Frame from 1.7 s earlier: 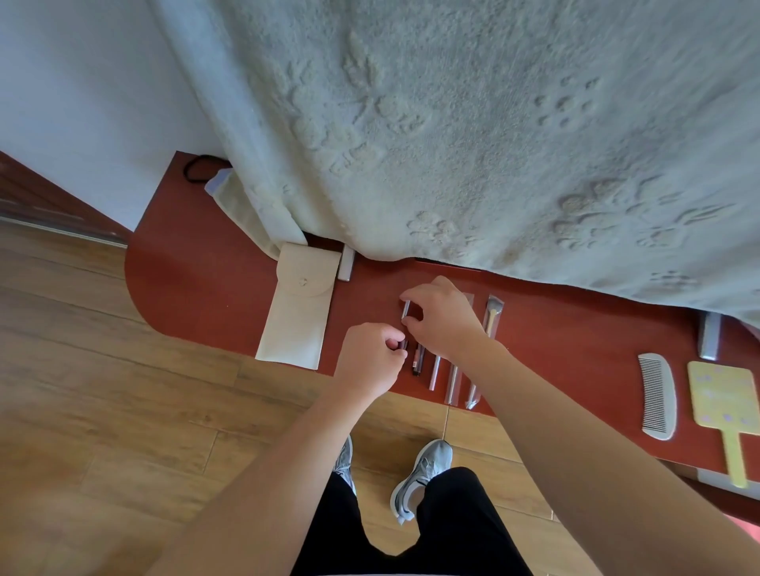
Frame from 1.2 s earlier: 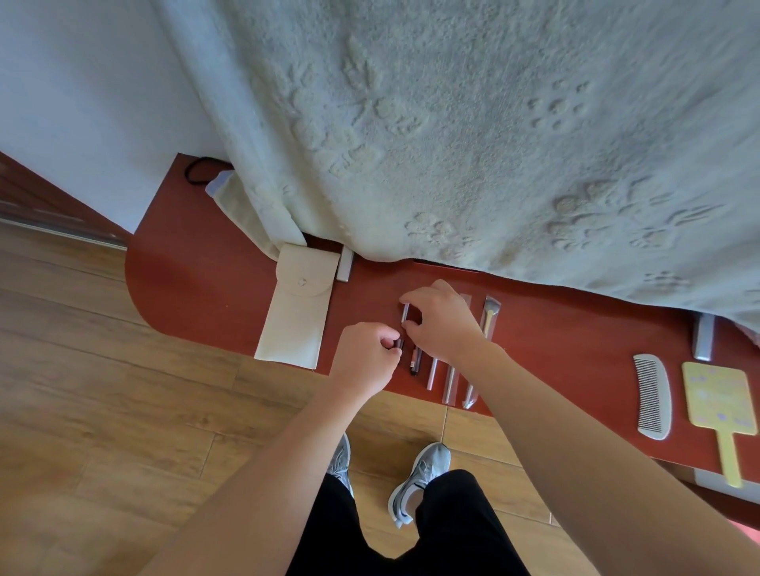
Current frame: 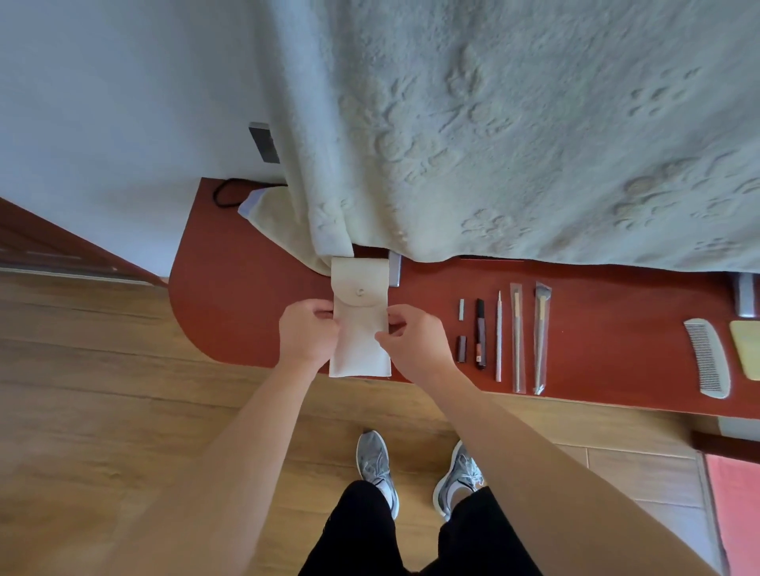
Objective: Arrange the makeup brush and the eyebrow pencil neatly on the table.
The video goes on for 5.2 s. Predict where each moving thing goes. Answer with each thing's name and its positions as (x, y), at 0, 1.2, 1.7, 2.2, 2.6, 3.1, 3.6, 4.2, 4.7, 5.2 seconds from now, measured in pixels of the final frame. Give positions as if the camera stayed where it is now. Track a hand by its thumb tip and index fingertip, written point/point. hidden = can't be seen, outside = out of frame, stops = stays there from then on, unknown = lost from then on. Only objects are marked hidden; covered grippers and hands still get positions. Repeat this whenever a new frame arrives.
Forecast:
cream snap pouch: (360, 317) (424, 324) stops
dark eyebrow pencil: (480, 334) (480, 334) (480, 334) (480, 334) (480, 334) (480, 334) (480, 334) (480, 334) (480, 334) (505, 322)
left hand: (333, 322)/(341, 308) (398, 323)/(408, 318) (425, 337)/(422, 309) stops
right hand: (382, 336)/(382, 323) (445, 341)/(445, 332) (471, 330)/(467, 323) (457, 336)/(455, 329) (471, 306)/(479, 322) (473, 306)/(480, 319) (465, 331)/(465, 347) (466, 329)/(462, 339) (476, 329)/(476, 349) (497, 329)/(494, 334)

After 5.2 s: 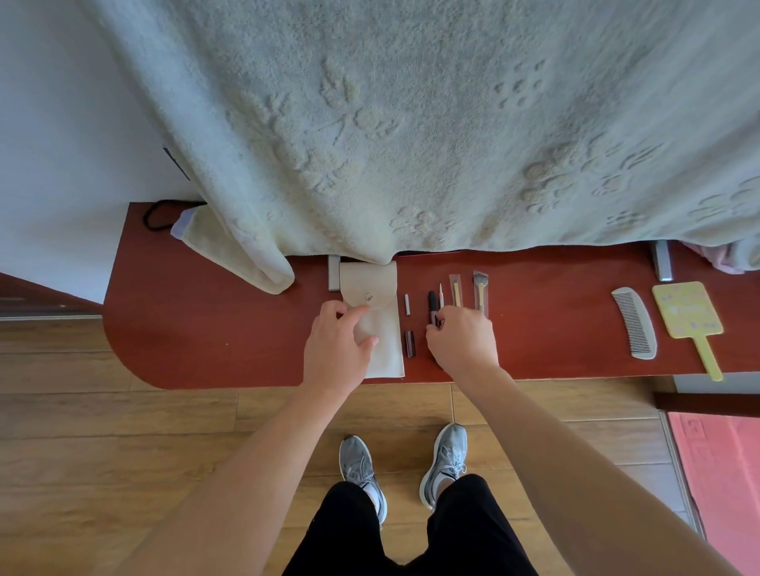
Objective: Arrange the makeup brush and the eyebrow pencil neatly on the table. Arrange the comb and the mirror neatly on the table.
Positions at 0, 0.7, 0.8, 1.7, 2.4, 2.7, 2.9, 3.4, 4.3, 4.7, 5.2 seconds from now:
dark eyebrow pencil: (433, 314) (425, 316) (424, 316) (428, 329) stops
white comb: (635, 323) (635, 323) (635, 323) (635, 323) (635, 323) (635, 323) (640, 318) (622, 315) (522, 318) (518, 314) (517, 311)
yellow hand mirror: (689, 315) (689, 315) (689, 315) (689, 315) (689, 315) (689, 315) (690, 314) (688, 314) (584, 312) (567, 306) (560, 302)
left hand: (373, 336)/(365, 305) (374, 336)/(364, 305) (373, 336)/(364, 306) (393, 323)/(376, 291) (637, 342)/(602, 299) (669, 339)/(621, 307) (673, 336)/(627, 308) (644, 337)/(618, 314) (541, 340)/(518, 313) (535, 335)/(512, 312) (534, 331)/(509, 307)
right hand: (438, 320)/(437, 326) (429, 322)/(429, 329) (429, 324)/(431, 333) (479, 324)/(487, 306) (708, 354)/(718, 322) (717, 355)/(724, 331) (707, 354)/(711, 338) (707, 353)/(707, 350) (602, 348)/(604, 345) (579, 342)/(585, 340) (572, 336)/(577, 334)

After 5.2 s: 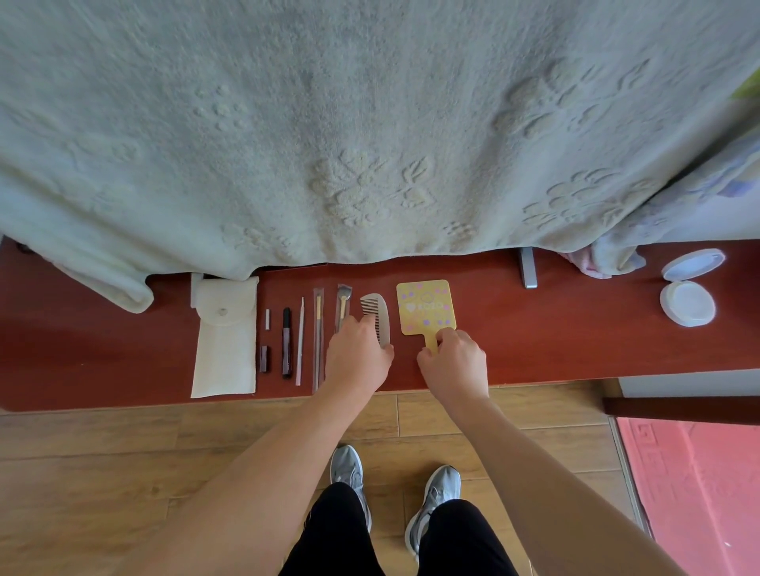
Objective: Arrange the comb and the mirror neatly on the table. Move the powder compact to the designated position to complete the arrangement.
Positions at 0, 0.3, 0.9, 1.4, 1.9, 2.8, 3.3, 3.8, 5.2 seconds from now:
open white powder compact: (690, 291) (690, 291) (690, 291) (690, 291) (690, 291) (690, 291) (690, 291) (690, 290) (495, 306)
left hand: (391, 342)/(371, 319) (391, 340)/(371, 318) (390, 339)/(371, 318) (392, 336)/(370, 314) (401, 331)/(375, 301) (646, 388)/(608, 317) (561, 380)/(551, 341) (562, 374)/(553, 337) (470, 398)/(472, 373)
right hand: (428, 345)/(438, 343) (431, 346)/(439, 353) (429, 349)/(442, 358) (428, 345)/(441, 353) (441, 345)/(468, 318) (756, 394)/outside (686, 327)/(731, 289) (677, 321)/(715, 282) (484, 342)/(514, 305)

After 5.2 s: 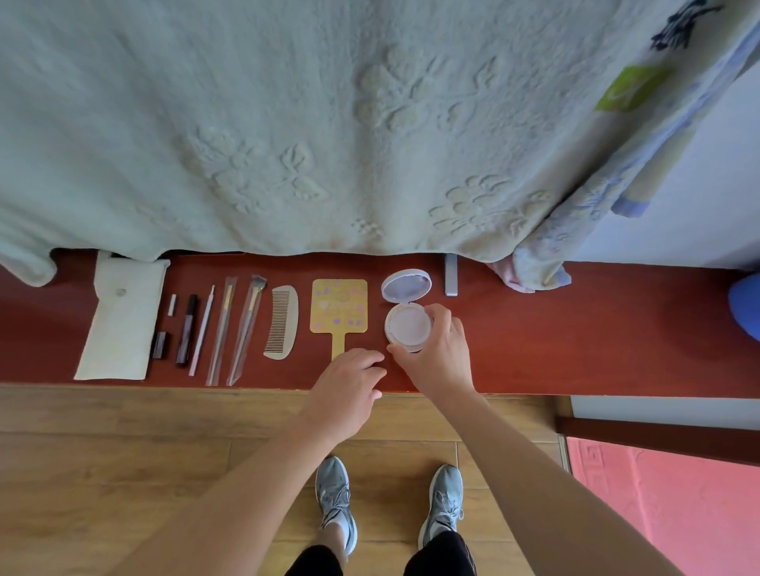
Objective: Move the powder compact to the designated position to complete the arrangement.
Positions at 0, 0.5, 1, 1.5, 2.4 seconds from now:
left hand: (374, 404)/(379, 378) (379, 391)/(382, 366) stops

